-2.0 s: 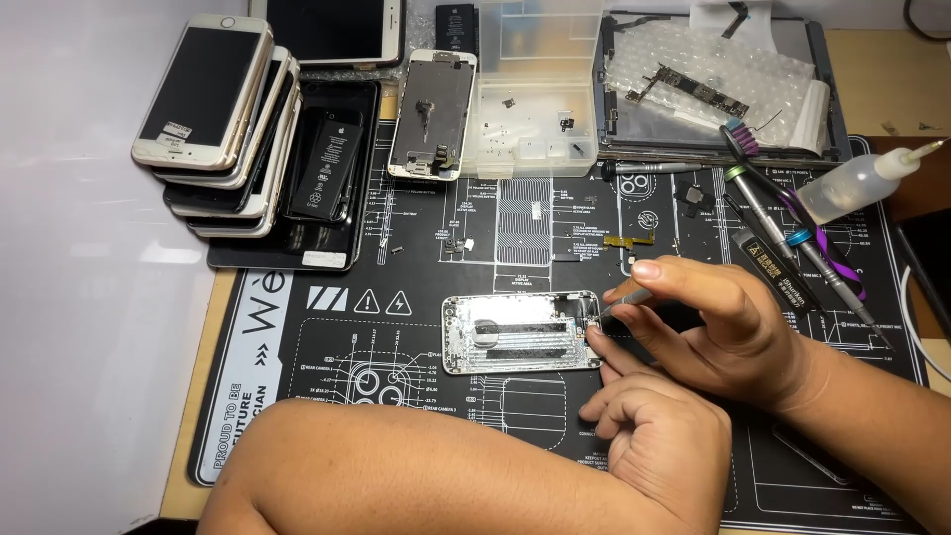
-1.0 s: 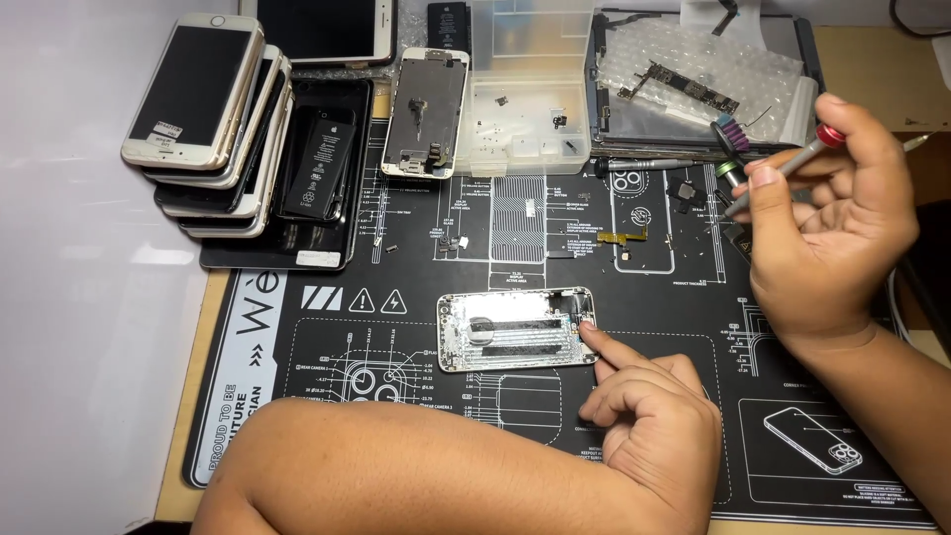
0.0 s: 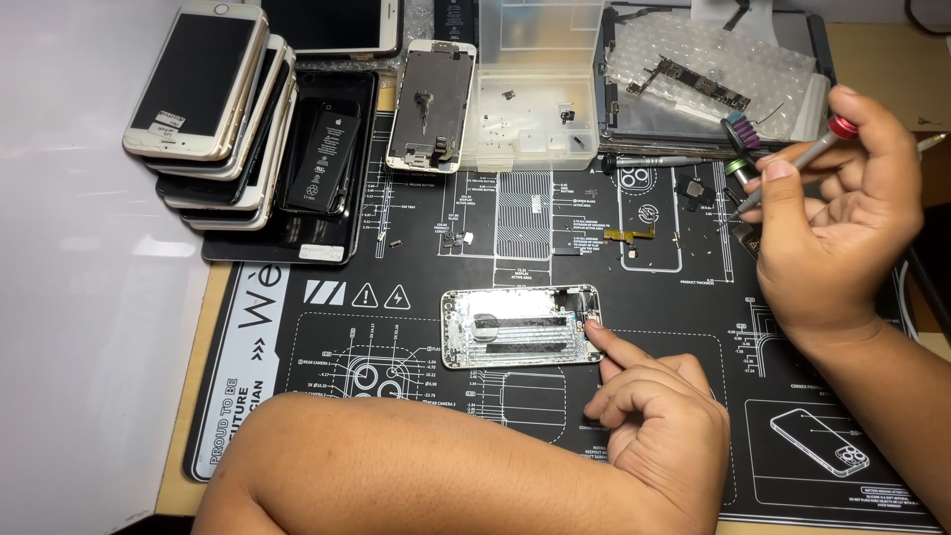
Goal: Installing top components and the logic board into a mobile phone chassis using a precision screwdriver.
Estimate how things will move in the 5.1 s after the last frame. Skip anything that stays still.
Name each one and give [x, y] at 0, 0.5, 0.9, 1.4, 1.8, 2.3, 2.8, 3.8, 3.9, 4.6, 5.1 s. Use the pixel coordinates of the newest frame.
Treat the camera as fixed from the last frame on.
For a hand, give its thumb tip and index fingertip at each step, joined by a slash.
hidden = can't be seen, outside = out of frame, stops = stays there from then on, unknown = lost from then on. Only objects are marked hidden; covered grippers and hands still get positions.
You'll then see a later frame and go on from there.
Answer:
silver precision screwdriver with red cap: [791, 169] [685, 235] [680, 233] [692, 233] [691, 235] [691, 238] [695, 237] [699, 233] [685, 234] [681, 230] [691, 232]
left hand: [610, 355]/[630, 384] [612, 355]/[631, 379] [613, 354]/[632, 381] [615, 354]/[632, 381] [614, 354]/[633, 381] [613, 354]/[635, 382] [611, 353]/[639, 377] [613, 353]/[641, 377] [613, 353]/[641, 377] [611, 352]/[640, 379] [657, 359]/[661, 379]
right hand: [778, 157]/[839, 100] [678, 234]/[712, 167] [669, 235]/[708, 168] [695, 226]/[717, 161] [685, 229]/[717, 158] [677, 230]/[708, 151] [682, 227]/[713, 152] [680, 227]/[730, 145] [681, 230]/[719, 151] [679, 222]/[708, 151] [688, 232]/[731, 154]

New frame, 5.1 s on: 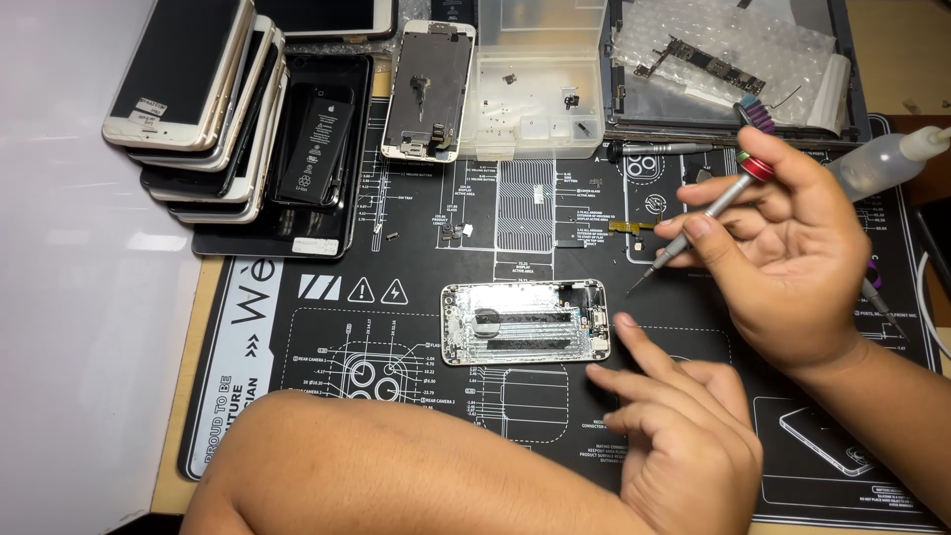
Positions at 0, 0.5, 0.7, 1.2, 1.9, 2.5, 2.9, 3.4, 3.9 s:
silver precision screwdriver with red cap: [700, 224] [667, 305] [663, 301] [655, 303] [626, 324] [628, 318] [628, 317] [632, 317] [637, 307]
left hand: [663, 359]/[666, 379] [650, 385]/[675, 394] [650, 385]/[674, 399] [642, 389]/[675, 391] [650, 406]/[645, 393] [652, 394]/[666, 371] [653, 391]/[664, 371] [647, 401]/[669, 391] [656, 393]/[671, 404]
right hand: [696, 224]/[745, 141] [656, 324]/[709, 263] [654, 319]/[703, 259] [644, 318]/[690, 261] [631, 344]/[629, 322] [628, 330]/[655, 305] [622, 332]/[654, 303] [643, 334]/[657, 303] [632, 323]/[661, 289]

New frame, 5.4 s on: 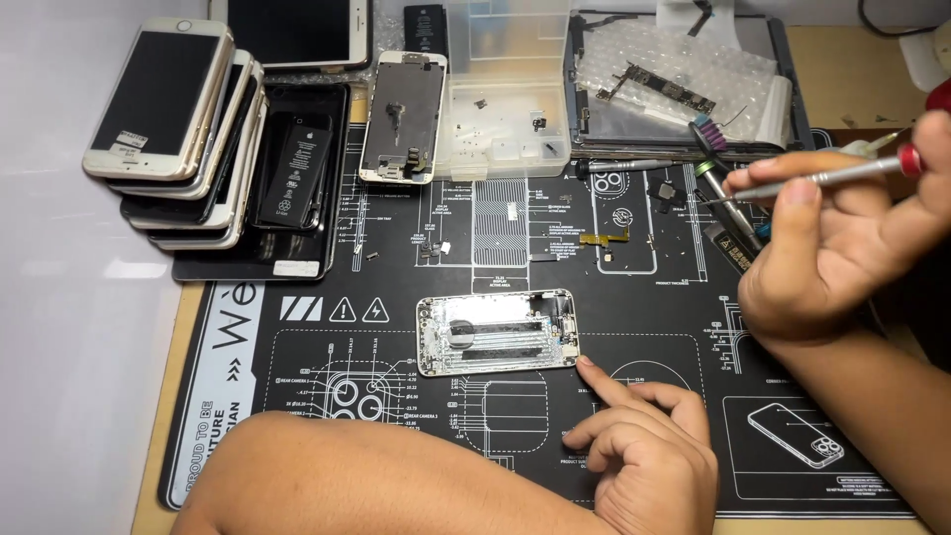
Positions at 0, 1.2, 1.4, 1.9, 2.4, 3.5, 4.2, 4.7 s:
silver precision screwdriver with red cap: [820, 180] [755, 176] [747, 175] [753, 176] [685, 209] [647, 237] stops
left hand: [629, 403]/[627, 395] [608, 397]/[633, 387] stops
right hand: [808, 183]/[938, 139] [750, 169]/[788, 102] [742, 171]/[775, 104] [748, 169]/[791, 100] [670, 212]/[721, 127] [635, 233]/[663, 158] [626, 244]/[658, 161] [635, 236]/[669, 155]

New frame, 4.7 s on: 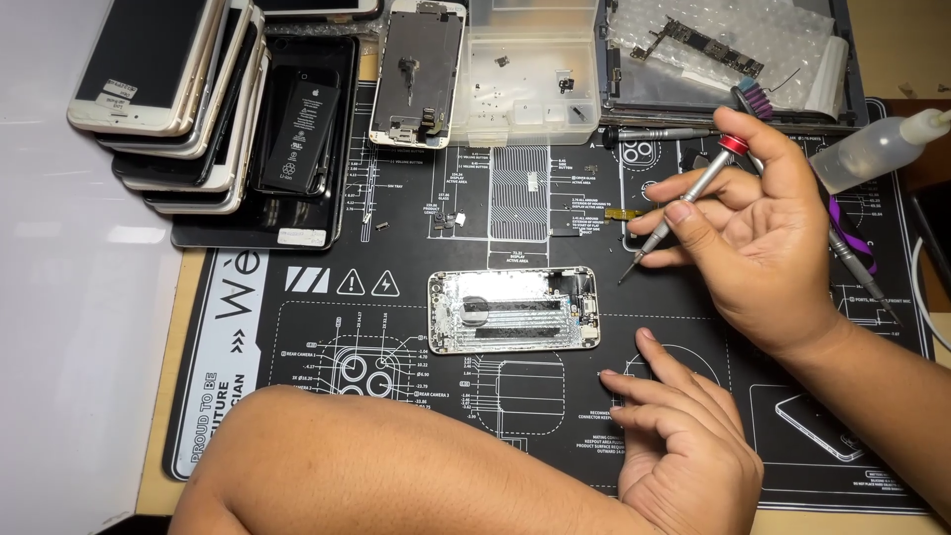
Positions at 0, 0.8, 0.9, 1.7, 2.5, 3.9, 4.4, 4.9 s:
silver precision screwdriver with red cap: [681, 208] [676, 210] [676, 210] [675, 210] [686, 231] [645, 291] [624, 305] [618, 303]
left hand: [638, 382]/[661, 375] [637, 385]/[661, 375] [638, 385]/[659, 375] [710, 402]/[696, 352] [718, 395]/[709, 358] [722, 420]/[721, 389] stops
right hand: [672, 211]/[717, 120] [672, 211]/[708, 123] [673, 213]/[708, 124] [665, 212]/[702, 124] [671, 250]/[739, 167] [616, 316]/[676, 272] [612, 340]/[635, 308] [616, 320]/[620, 307]

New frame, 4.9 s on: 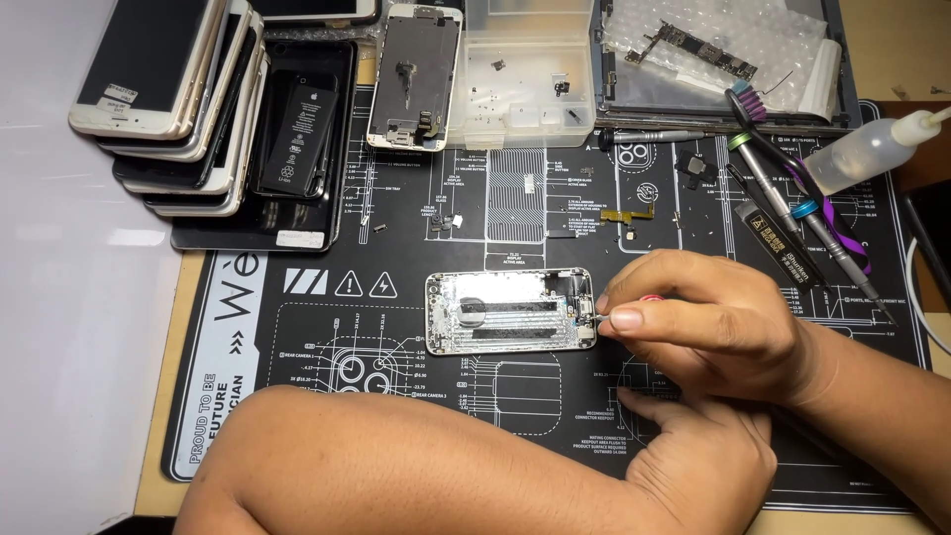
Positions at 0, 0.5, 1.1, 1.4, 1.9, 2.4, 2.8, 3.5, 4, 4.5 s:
silver precision screwdriver with red cap: [618, 312] [619, 313] [622, 312] [623, 306] [626, 308] [626, 304] [626, 309] [822, 152] [780, 164] [853, 148]
left hand: [723, 428]/[725, 401] [720, 431]/[721, 403] [723, 428]/[724, 395] [723, 426]/[723, 378] [721, 430]/[724, 399] [734, 414]/[720, 362] [734, 427]/[720, 389] [732, 404]/[726, 346] [733, 406]/[727, 345] [679, 214]/[680, 220]
right hand: [616, 329]/[620, 317] [614, 351]/[628, 313] [614, 328]/[627, 305] [621, 320]/[638, 285] [629, 314]/[644, 296] [619, 319]/[649, 283] [621, 322]/[644, 296] [822, 148]/[915, 76] [788, 159]/[850, 76] [853, 148]/outside

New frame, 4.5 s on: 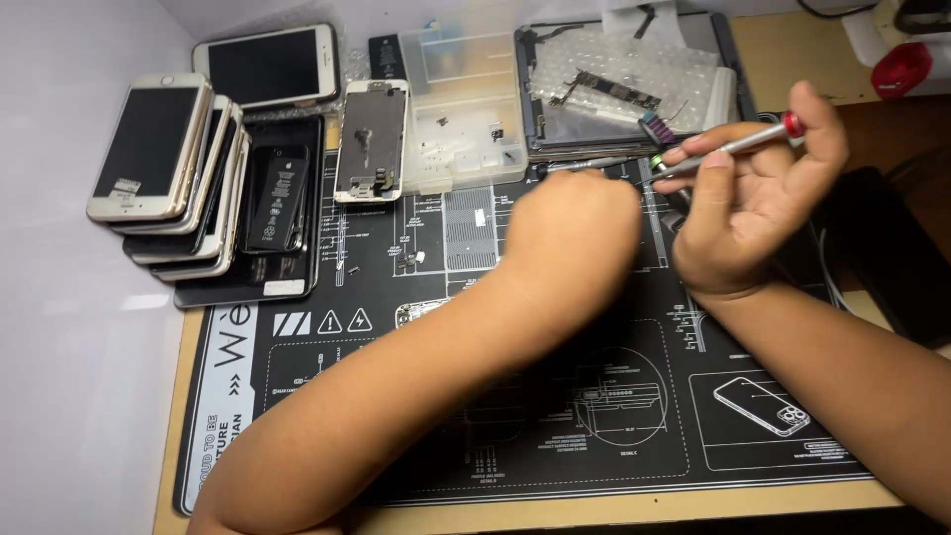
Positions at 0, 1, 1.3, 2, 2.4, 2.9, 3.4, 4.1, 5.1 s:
silver precision screwdriver with red cap: [722, 153] [733, 164] [640, 343] [592, 351] [586, 351] [582, 349] [585, 350] [716, 163] [684, 162]
left hand: [604, 222]/[609, 227] [591, 211]/[589, 213] [536, 272]/[519, 279] [517, 310]/[513, 291] [513, 306]/[511, 281] [522, 309]/[504, 270] [526, 317]/[508, 271] [513, 294]/[519, 280] [508, 285]/[529, 278]
right hand: [724, 154]/[803, 93] [731, 170]/[819, 112] [615, 341]/[582, 305] [556, 337]/[542, 325] [553, 336]/[541, 326] [549, 335]/[537, 328] [550, 338]/[542, 327] [703, 167]/[690, 136] [668, 144]/[705, 103]

